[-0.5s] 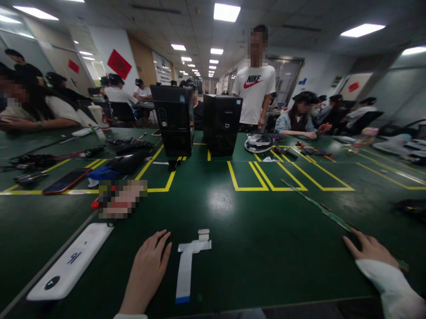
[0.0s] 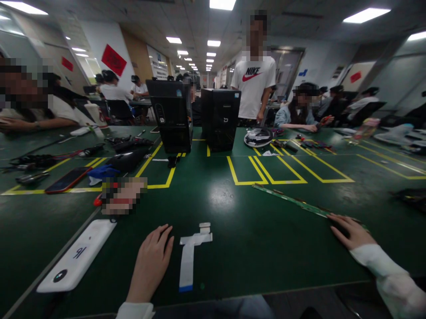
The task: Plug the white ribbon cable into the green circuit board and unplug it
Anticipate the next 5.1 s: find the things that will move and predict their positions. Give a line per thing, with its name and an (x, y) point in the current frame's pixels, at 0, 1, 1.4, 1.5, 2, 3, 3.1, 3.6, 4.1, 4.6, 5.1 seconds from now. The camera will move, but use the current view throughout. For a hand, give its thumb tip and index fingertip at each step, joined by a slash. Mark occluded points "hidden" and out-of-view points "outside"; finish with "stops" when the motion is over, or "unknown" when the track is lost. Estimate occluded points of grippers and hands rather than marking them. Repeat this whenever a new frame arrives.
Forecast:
white ribbon cable: (188, 251) (188, 251) (203, 238) (208, 237) (198, 237) (202, 232) (201, 232) (202, 231) (201, 232) (217, 227) (222, 227)
long green circuit board: (305, 206) (204, 211) stops
left hand: (173, 238)/(171, 227) (172, 238)/(171, 227) (198, 242)/(202, 229) (206, 244)/(210, 229) (221, 244)/(221, 228) (225, 241)/(224, 226) (226, 241)/(224, 225) (225, 240)/(224, 225) (225, 240)/(225, 224) (221, 236)/(225, 224) (225, 236)/(225, 221)
right hand: (331, 227)/(325, 217) (237, 217)/(229, 209) (231, 222)/(224, 211) (230, 223)/(223, 213) stops

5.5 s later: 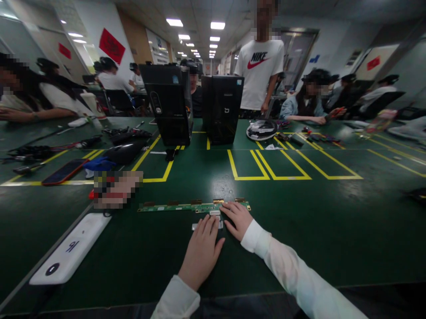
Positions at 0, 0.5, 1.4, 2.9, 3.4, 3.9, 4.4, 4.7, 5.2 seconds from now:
white ribbon cable: (217, 222) (217, 223) (202, 237) (305, 223) (309, 213) (313, 204) (316, 198) (315, 198) (298, 199)
long green circuit board: (194, 207) (194, 207) (195, 208) (306, 204) (322, 206) (340, 208) (339, 204) (340, 204) (343, 207)
left hand: (221, 237)/(220, 220) (222, 234)/(221, 218) (170, 238)/(170, 221) stops
right hand: (226, 221)/(219, 209) (228, 224)/(219, 209) (221, 236)/(213, 219) (326, 232)/(319, 220) unknown

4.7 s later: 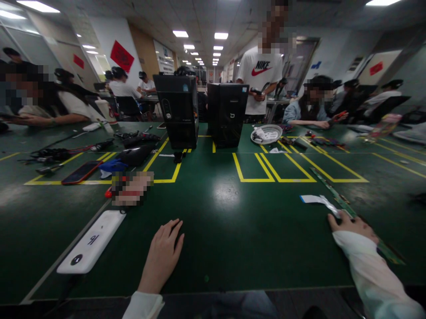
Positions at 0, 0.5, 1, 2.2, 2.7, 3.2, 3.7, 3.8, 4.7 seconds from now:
white ribbon cable: (321, 200) (304, 202) (235, 203) (193, 235) stops
long green circuit board: (345, 206) (349, 209) (349, 209) (349, 209) (349, 209) (328, 207) (291, 207) (289, 206) (218, 200)
right hand: (330, 211)/(339, 213) (316, 212)/(319, 206) (249, 208)/(244, 198) (349, 219)/(369, 221) (343, 222)/(358, 222) (335, 225)/(342, 221) (314, 222)/(311, 211) (311, 222)/(307, 212) (243, 214)/(239, 200)

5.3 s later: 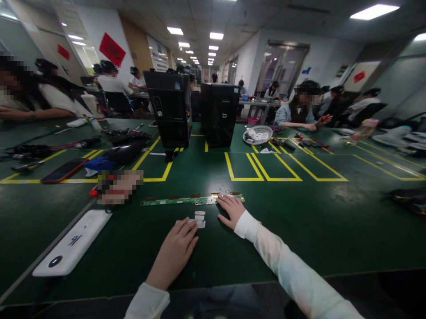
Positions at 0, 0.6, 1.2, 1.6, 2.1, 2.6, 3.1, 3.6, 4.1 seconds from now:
white ribbon cable: (199, 223) (211, 220) (212, 216) (214, 213) stops
left hand: (195, 237)/(200, 226) (213, 229)/(214, 216) (219, 229)/(218, 215) (220, 227)/(218, 213) (220, 226)/(219, 212) (220, 227)/(218, 212) (220, 225)/(218, 211) stops

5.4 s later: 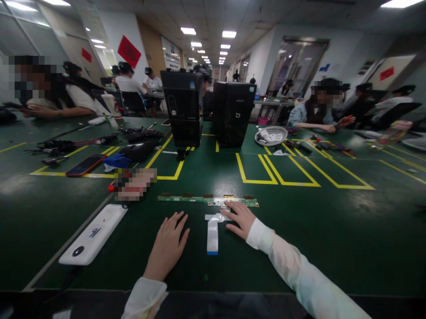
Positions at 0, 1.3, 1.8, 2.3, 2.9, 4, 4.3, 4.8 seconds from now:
white ribbon cable: (214, 228) (316, 210) (316, 196) (310, 198) (303, 200) (196, 235) stops
long green circuit board: (208, 200) (338, 208) (342, 202) (344, 204) (347, 207) (347, 207) (344, 204) (331, 205)
left hand: (187, 230)/(188, 215) (187, 230)/(187, 216) (187, 230)/(187, 216) (187, 230)/(188, 216) (188, 230)/(188, 216) (195, 240)/(202, 230) (194, 237)/(201, 228) (193, 235)/(200, 228)
right hand: (226, 227)/(221, 212) (334, 219)/(335, 213) (330, 205)/(335, 206) unknown

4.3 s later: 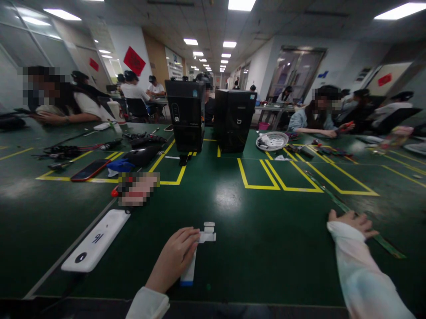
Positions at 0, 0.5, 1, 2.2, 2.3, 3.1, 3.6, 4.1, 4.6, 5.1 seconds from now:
white ribbon cable: (198, 244) (198, 244) (198, 244) (198, 244) (198, 244) (211, 235) (225, 227) (226, 227) stops
long green circuit board: (348, 211) (335, 211) (318, 216) (232, 205) (223, 206) (209, 208) (206, 210) stops
left hand: (196, 243)/(204, 234) (196, 242)/(202, 234) (195, 243)/(201, 235) (195, 243)/(202, 236) (196, 243)/(202, 236) (214, 244)/(216, 230) (235, 247)/(232, 228) (236, 246)/(233, 226) (233, 241)/(233, 226) (229, 236)/(233, 227)
right hand: (333, 209)/(349, 210) (338, 219)/(348, 221) (357, 235)/(368, 234) (269, 211)/(267, 201) (261, 213)/(259, 202) (236, 225)/(232, 210) (234, 225)/(228, 213) (233, 224)/(228, 213) (236, 223)/(228, 213) (239, 228)/(229, 213)

